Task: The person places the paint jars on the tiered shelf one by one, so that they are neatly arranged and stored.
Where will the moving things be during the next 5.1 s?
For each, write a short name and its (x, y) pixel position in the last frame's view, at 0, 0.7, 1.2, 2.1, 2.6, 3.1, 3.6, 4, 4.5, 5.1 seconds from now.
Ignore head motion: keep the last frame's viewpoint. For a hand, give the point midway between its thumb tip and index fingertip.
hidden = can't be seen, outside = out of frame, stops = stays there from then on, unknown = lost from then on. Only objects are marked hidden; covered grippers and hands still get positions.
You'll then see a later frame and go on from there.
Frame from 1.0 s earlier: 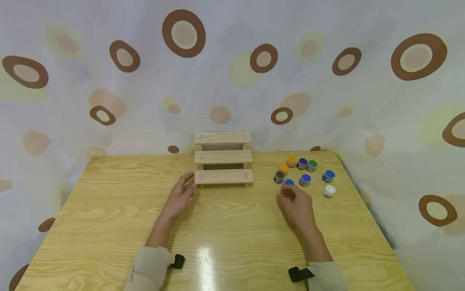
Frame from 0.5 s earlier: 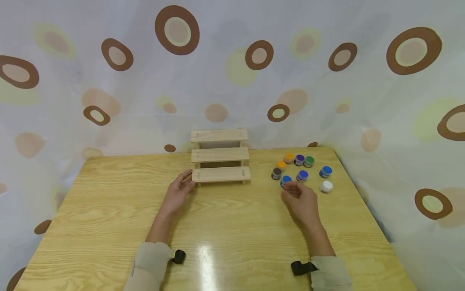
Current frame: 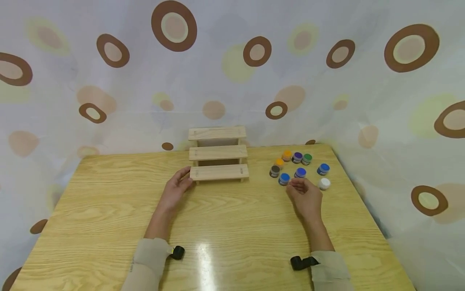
paint jar with light blue lid: (284, 179) (285, 178) (280, 181) (254, 185) (239, 180) (225, 161) (210, 146) (206, 139) (201, 132) (201, 131)
right hand: (292, 182) (288, 175) (283, 177) (258, 182) (244, 177) (229, 159) (215, 144) (210, 136) (207, 130) (206, 128)

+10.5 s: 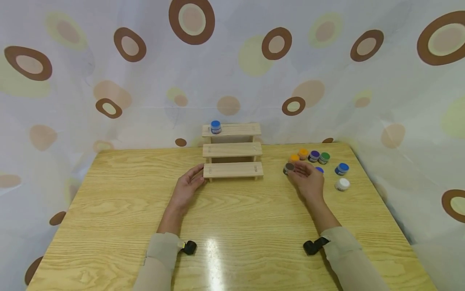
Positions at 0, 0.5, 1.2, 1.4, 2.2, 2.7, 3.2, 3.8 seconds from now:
paint jar with dark brown lid: (288, 169) (284, 169) (276, 162) (273, 156) (259, 139) (250, 131) (240, 130) (234, 127)
right hand: (294, 166) (290, 166) (282, 158) (280, 153) (266, 137) (257, 129) (247, 128) (241, 126)

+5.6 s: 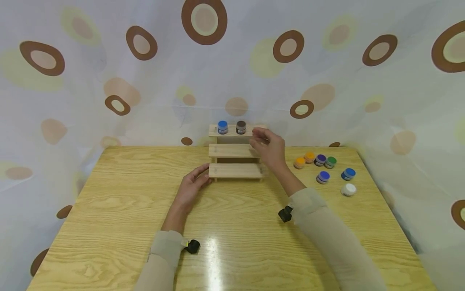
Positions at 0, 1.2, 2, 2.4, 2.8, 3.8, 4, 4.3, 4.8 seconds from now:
right hand: (256, 136) (265, 154) (279, 159) (286, 164) (291, 166) (306, 165) (306, 162) (303, 159) (299, 159)

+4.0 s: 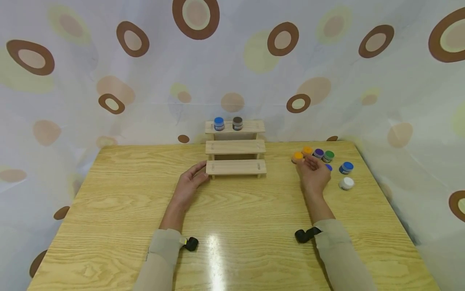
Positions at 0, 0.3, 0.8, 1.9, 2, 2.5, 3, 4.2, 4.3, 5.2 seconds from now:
paint jar with orange lid: (297, 157) (297, 156) (295, 155) (278, 142) (276, 138) (268, 129) (262, 125) (255, 123) stops
right hand: (304, 157) (301, 155) (297, 154) (281, 139) (279, 136) (274, 128) (267, 124) (260, 121) (260, 121) (270, 130)

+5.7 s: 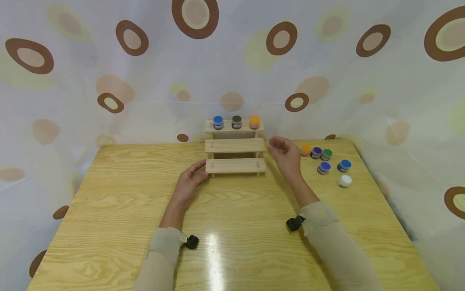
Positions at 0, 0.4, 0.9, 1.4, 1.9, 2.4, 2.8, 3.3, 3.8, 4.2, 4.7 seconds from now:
right hand: (273, 142) (276, 150) (279, 157) (288, 163) (301, 167) (309, 168) (319, 170) (330, 170) (328, 166) (327, 162) (320, 160)

